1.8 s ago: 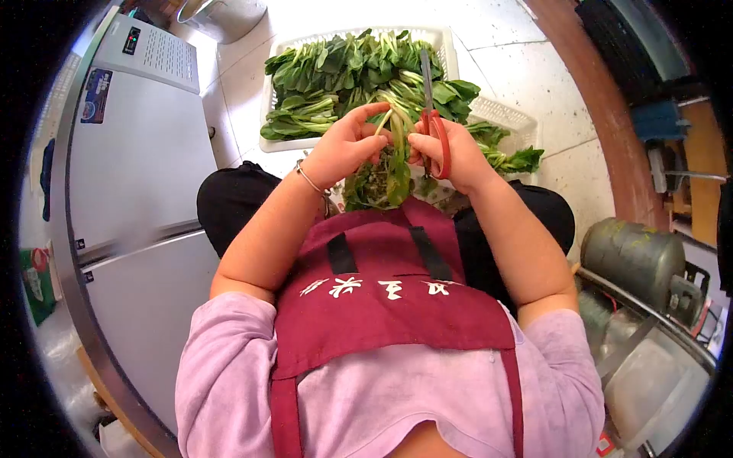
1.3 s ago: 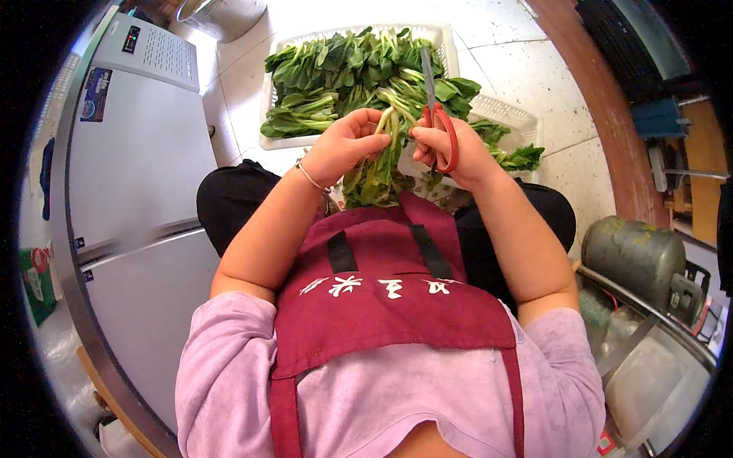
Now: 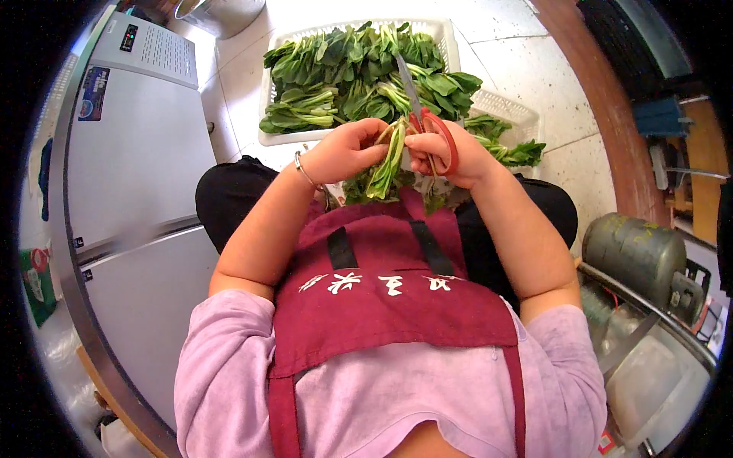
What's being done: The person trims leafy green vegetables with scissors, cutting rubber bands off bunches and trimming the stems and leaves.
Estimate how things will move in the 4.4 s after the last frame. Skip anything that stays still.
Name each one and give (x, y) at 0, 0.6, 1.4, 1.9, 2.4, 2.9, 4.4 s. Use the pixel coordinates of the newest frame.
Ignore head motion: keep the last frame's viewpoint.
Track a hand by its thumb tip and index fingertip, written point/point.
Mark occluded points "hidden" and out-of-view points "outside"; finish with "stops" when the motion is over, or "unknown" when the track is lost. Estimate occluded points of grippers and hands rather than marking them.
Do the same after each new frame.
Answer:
red-handled scissors: (420, 117) (416, 121) (413, 123) (404, 135) (396, 137) (372, 195) (378, 189)
small bok choy: (386, 160) (384, 166) (383, 167) (388, 168) (365, 167) (332, 155) (339, 170)
left hand: (390, 152)/(396, 142) (385, 150)/(386, 148) (386, 149)/(388, 146) (373, 154)/(373, 153) (371, 157)/(371, 156) (337, 154)/(334, 157) (347, 173)/(342, 179)
right hand: (408, 139)/(409, 144) (399, 144)/(403, 149) (399, 149)/(401, 152) (395, 162)/(394, 163) (378, 158)/(390, 143) (358, 202)/(375, 221) (364, 195)/(393, 216)

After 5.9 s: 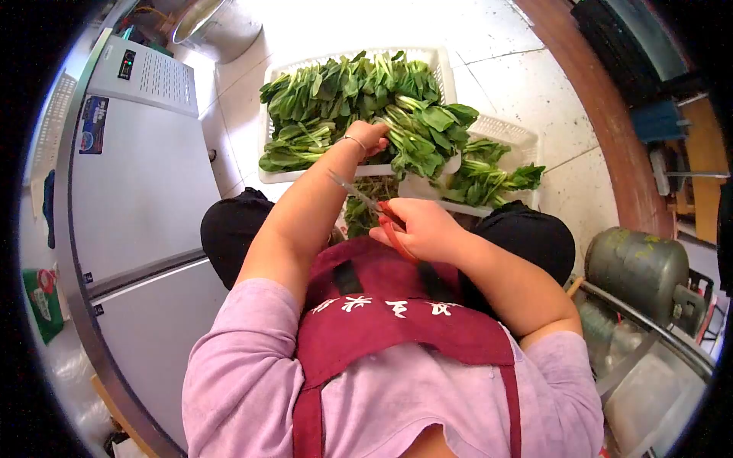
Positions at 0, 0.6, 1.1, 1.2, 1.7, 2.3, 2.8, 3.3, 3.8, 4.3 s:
red-handled scissors: (379, 212) (391, 196) (424, 161) (424, 163) (397, 213) (378, 235) (380, 226) (373, 224) (378, 210) (379, 216)
small bok choy: hidden (374, 136) (325, 178) (322, 185) (338, 207) (331, 229) (311, 183) (315, 141) hidden hidden
left hand: (388, 127)/(383, 140) (346, 123)/(362, 118) (317, 144)/(333, 146) (316, 152)/(334, 151) (347, 183)/(357, 184) (345, 219)/(345, 225) (320, 186)/(311, 185) (315, 138)/(315, 120) (384, 122)/(373, 129) (367, 121)/(363, 132)
right hand: (374, 233)/(393, 224) (383, 220)/(394, 213) (408, 174)/(411, 181) (406, 175)/(409, 182) (379, 229)/(400, 227) (362, 238)/(389, 260) (367, 240)/(402, 248) (364, 247)/(390, 245) (366, 234)/(385, 230) (370, 239)/(387, 231)

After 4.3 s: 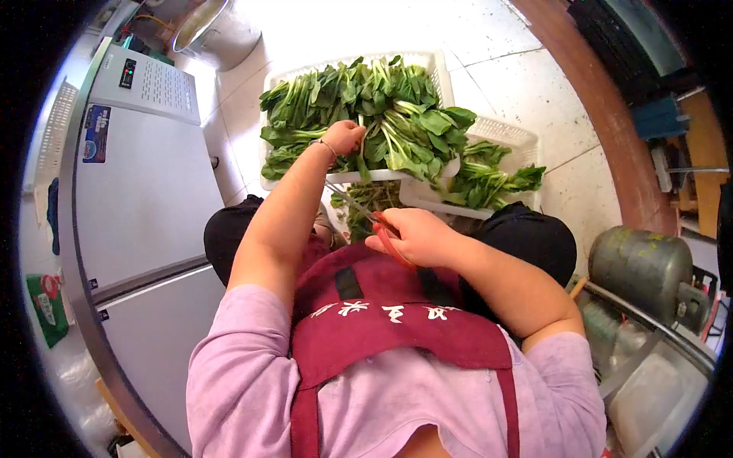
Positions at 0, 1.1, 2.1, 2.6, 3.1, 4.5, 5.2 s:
red-handled scissors: (377, 221) (378, 215) (402, 189) (396, 205) (393, 214) (383, 219) (391, 194)
single green leaf: (362, 151) hidden hidden hidden hidden (343, 165) (343, 165)
small bok choy: hidden hidden (354, 168) (334, 202) (342, 209) (334, 240) (339, 230)
left hand: (366, 127)/(362, 138) (399, 116)/(388, 131) (342, 143)/(353, 138) (331, 169)/(350, 165) (338, 183)/(348, 173) (344, 212)/(358, 219) (340, 204)/(365, 199)
right hand: (368, 244)/(385, 236) (370, 239)/(385, 233) (389, 203)/(399, 212) (384, 221)/(397, 228) (383, 233)/(402, 236) (370, 230)/(397, 243) (375, 212)/(384, 212)

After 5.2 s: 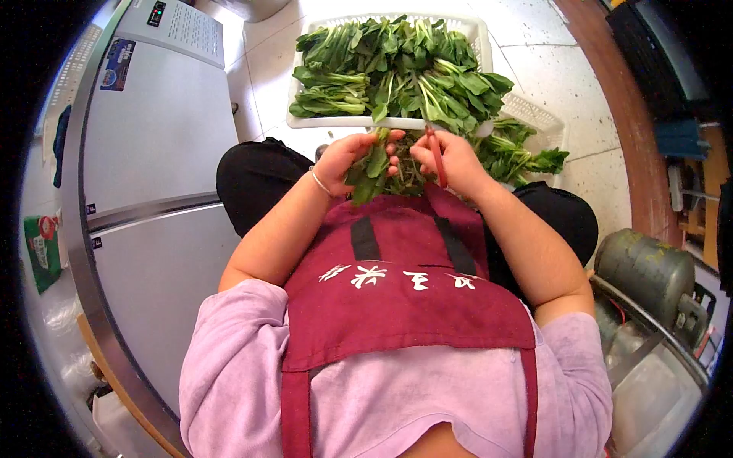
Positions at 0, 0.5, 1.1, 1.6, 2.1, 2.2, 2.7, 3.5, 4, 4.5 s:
red-handled scissors: (431, 135) (429, 129) (430, 129) (443, 122) (426, 150) (423, 151) (423, 147) (417, 155) (411, 158) (419, 147)
small bok choy: (372, 164) (397, 172) (398, 172) (392, 166) (372, 150) (373, 150) (389, 151) (336, 79) hidden hidden
left hand: (378, 137)/(403, 136) (398, 142)/(418, 156) (399, 141)/(419, 156) (393, 135)/(418, 135) (367, 121)/(392, 116) (367, 121)/(392, 115) (381, 117)/(400, 116) (329, 76)/(335, 66) (377, 78)/(377, 67) (421, 70)/(414, 65)
right hand: (412, 150)/(420, 153) (415, 149)/(417, 148) (416, 151)/(419, 150) (427, 149)/(429, 149) (427, 166)/(433, 156) (421, 164)/(429, 157) (408, 164)/(417, 162) (420, 168)/(430, 165) (414, 168)/(425, 166) (420, 162)/(431, 154)

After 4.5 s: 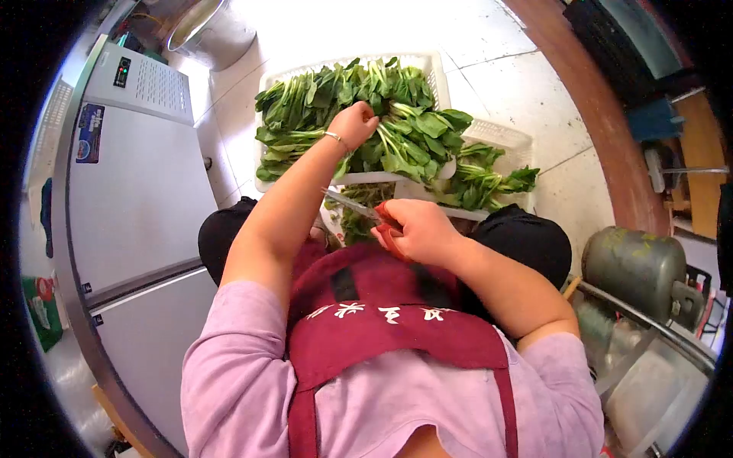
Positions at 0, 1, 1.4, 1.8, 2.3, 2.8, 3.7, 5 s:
red-handled scissors: (377, 215) (388, 212) (399, 189) (387, 222) (377, 235) (378, 234) (371, 218) (387, 201)
pale-stemmed bok choy: hidden (389, 137) (334, 183) (325, 219) (321, 252) (306, 246) hidden hidden
left hand: (377, 119)/(370, 114) (377, 125)/(386, 118) (328, 144)/(355, 143) (346, 201)/(354, 199) (342, 218)/(352, 230) (332, 217)/(337, 227) (359, 140)/(357, 136) (390, 123)/(386, 139)
right hand: (379, 231)/(389, 221) (385, 226)/(395, 217) (384, 206)/(394, 207) (372, 244)/(393, 238) (362, 246)/(389, 259) (368, 251)/(399, 252) (378, 229)/(384, 224) (384, 220)/(387, 207)

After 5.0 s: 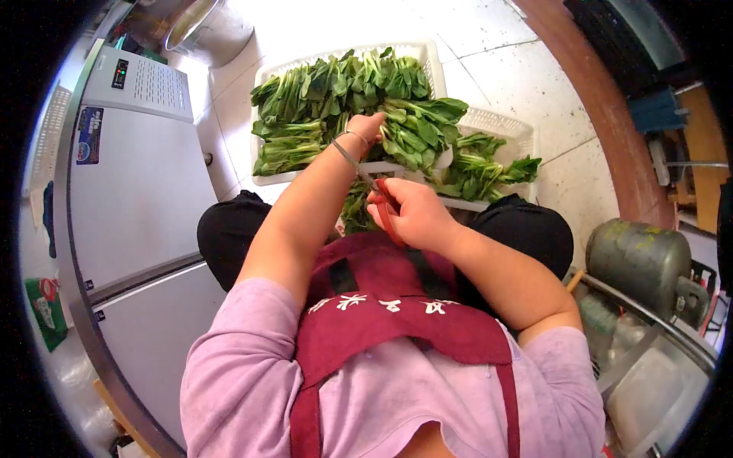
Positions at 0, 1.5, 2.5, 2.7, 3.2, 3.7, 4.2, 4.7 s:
red-handled scissors: (378, 190) (408, 158) (407, 158) (393, 194) (371, 227) (374, 207) (377, 183) (384, 174)
leafy bok choy bunch: hidden (369, 144) (353, 193) (330, 199) (319, 235) (321, 239) (353, 213) (363, 215)
left hand: (386, 113)/(382, 130) (355, 110)/(372, 120) (357, 163)/(380, 166) (341, 176)/(357, 182) (336, 217)/(350, 229) (332, 216)/(348, 223) (343, 183)/(367, 186) (356, 191)/(376, 191)
right hand: (374, 209)/(378, 196) (391, 178)/(396, 174) (392, 172)/(399, 171) (382, 220)/(395, 207) (360, 243)/(385, 245) (360, 220)/(380, 233) (363, 206)/(369, 199) (370, 199)/(375, 196)

